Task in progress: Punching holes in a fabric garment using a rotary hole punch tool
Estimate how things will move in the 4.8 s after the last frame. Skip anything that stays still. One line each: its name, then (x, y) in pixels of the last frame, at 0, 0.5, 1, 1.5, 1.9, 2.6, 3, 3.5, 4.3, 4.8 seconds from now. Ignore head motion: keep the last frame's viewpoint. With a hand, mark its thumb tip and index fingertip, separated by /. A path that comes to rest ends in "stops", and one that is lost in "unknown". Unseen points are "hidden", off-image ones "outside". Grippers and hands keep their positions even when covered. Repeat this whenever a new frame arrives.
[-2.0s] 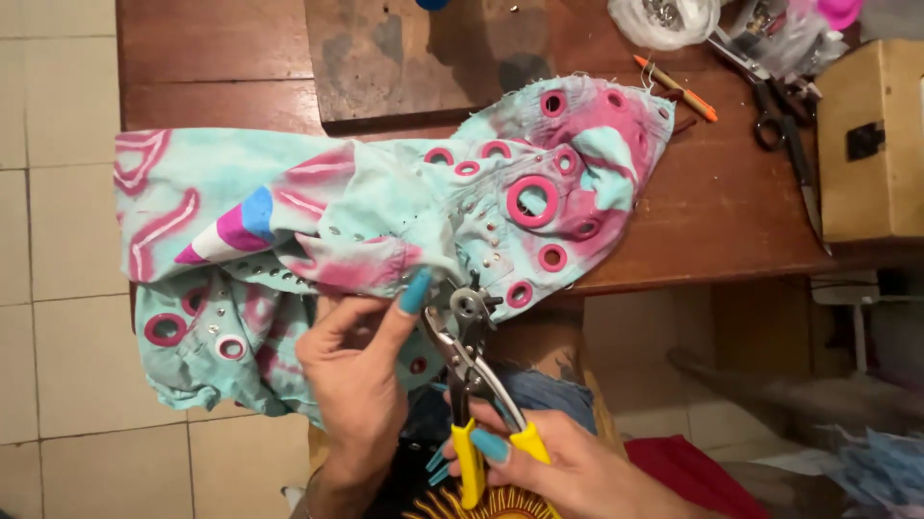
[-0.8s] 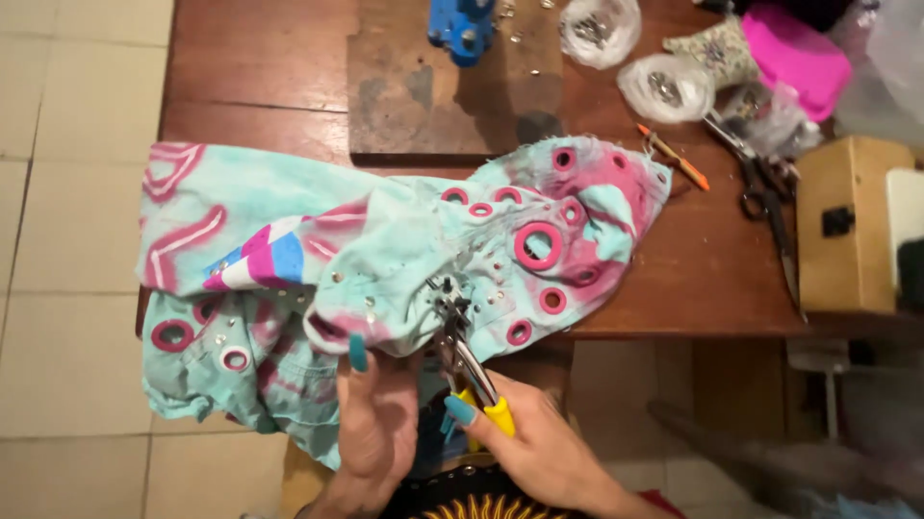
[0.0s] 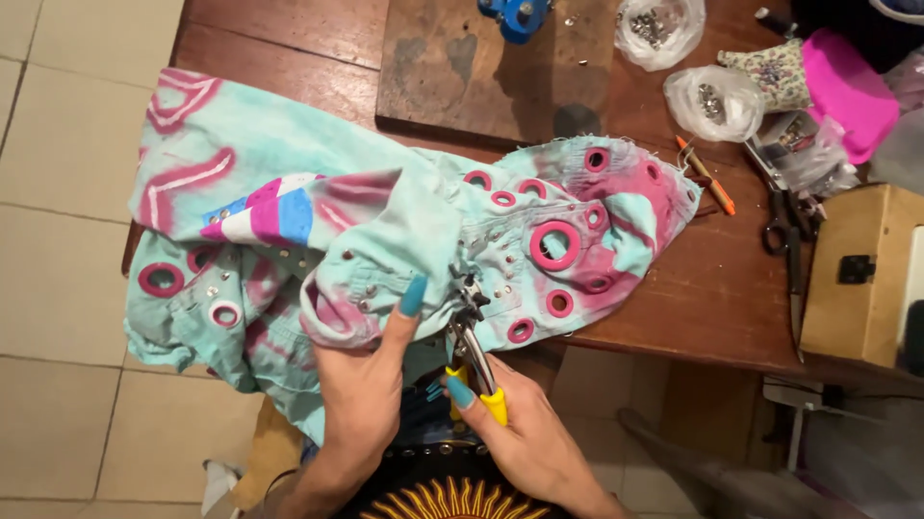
turquoise and pink painted garment with grommets: (397, 245) (394, 244) (384, 245) (373, 243) (378, 241) (354, 250) (320, 259) (310, 261) (299, 248) (305, 250)
yellow-handled rotary hole punch: (474, 350) (466, 347) (457, 357) (470, 346) (465, 335) (460, 350) (468, 355) (457, 350) (456, 331) (455, 331)
left hand: (415, 297)/(365, 257) (380, 317)/(377, 275) (384, 299)/(336, 265) (401, 292)/(318, 281) (411, 321)/(392, 280) (402, 323)/(398, 285) (399, 299)/(319, 274) (389, 304)/(325, 266) (372, 307)/(340, 269) (386, 309)/(355, 272)
right hand: (454, 387)/(460, 397) (446, 386)/(451, 378) (461, 394)/(467, 361) (451, 383)/(448, 370) (455, 377)/(437, 361) (445, 385)/(456, 370) (449, 387)/(458, 377) (446, 388)/(431, 360) (462, 400)/(455, 354) (466, 438)/(456, 409)

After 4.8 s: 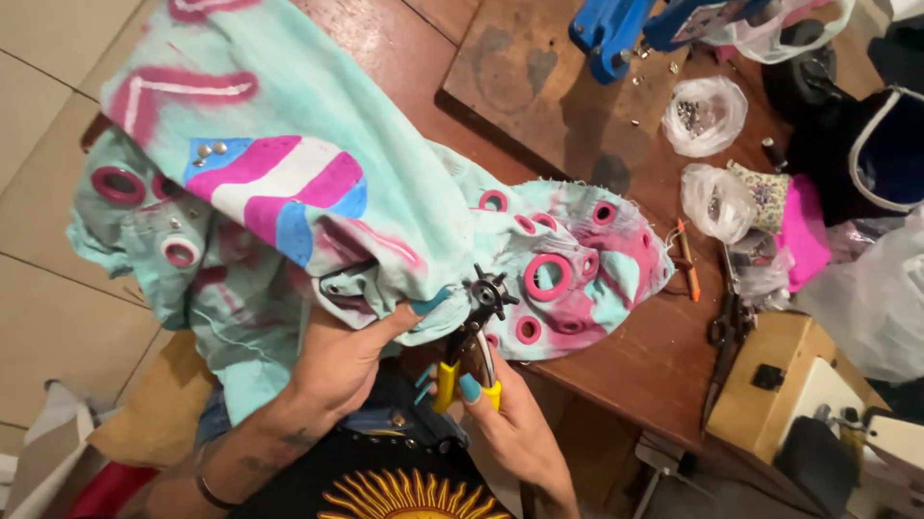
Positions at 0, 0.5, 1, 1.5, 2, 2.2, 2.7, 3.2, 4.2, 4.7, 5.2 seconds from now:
turquoise and pink painted garment with grommets: (354, 209) (353, 209) (349, 218) (347, 213) (348, 212) (345, 213) (347, 216) (396, 163) (551, 246) (491, 236) (485, 237)
yellow-handled rotary hole punch: (474, 342) (466, 349) (463, 356) (458, 354) (460, 353) (467, 354) (467, 355) (650, 310) (599, 393) (534, 421) (516, 423)
left hand: (421, 300)/(396, 250) (416, 330)/(393, 281) (427, 295)/(361, 240) (429, 287)/(344, 241) (407, 311)/(320, 294) (434, 311)/(403, 280) (412, 326)/(400, 286) (651, 177)/(612, 189) (609, 296)/(601, 237) (502, 319)/(480, 273) (516, 343)/(500, 296)
right hand: (466, 455)/(448, 418) (452, 382)/(441, 356) (443, 384)/(434, 359) (446, 392)/(423, 384) (446, 391)/(426, 372) (457, 392)/(430, 365) (456, 389)/(446, 366) (613, 354)/(627, 279) (586, 439)/(550, 385) (519, 449)/(500, 406) (504, 448)/(478, 432)

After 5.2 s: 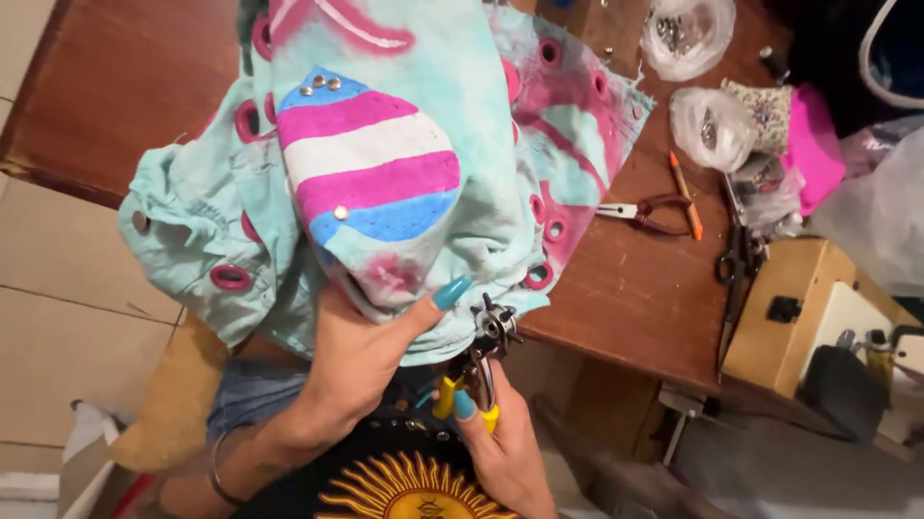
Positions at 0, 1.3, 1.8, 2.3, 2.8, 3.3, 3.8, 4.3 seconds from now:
turquoise and pink painted garment with grommets: (404, 180) (392, 227) (393, 217) (384, 217) (366, 216) (355, 217) stops
yellow-handled rotary hole punch: (478, 371) (418, 401) (392, 418) (389, 408) (382, 396) (364, 396) (362, 390) (371, 397)
left hand: (452, 288)/(435, 242) (392, 362)/(390, 291) (385, 365)/(392, 302) (384, 353)/(390, 297) (360, 354)/(365, 338) (355, 336)/(321, 281) (355, 337)/(329, 322) (362, 361)/(331, 373)
right hand: (462, 395)/(444, 385) (368, 422)/(396, 368) (501, 433)/(509, 414) (455, 371)/(451, 387) (444, 373)/(442, 384) (427, 374)/(434, 380) (424, 374)/(425, 368) (403, 379)/(422, 367)

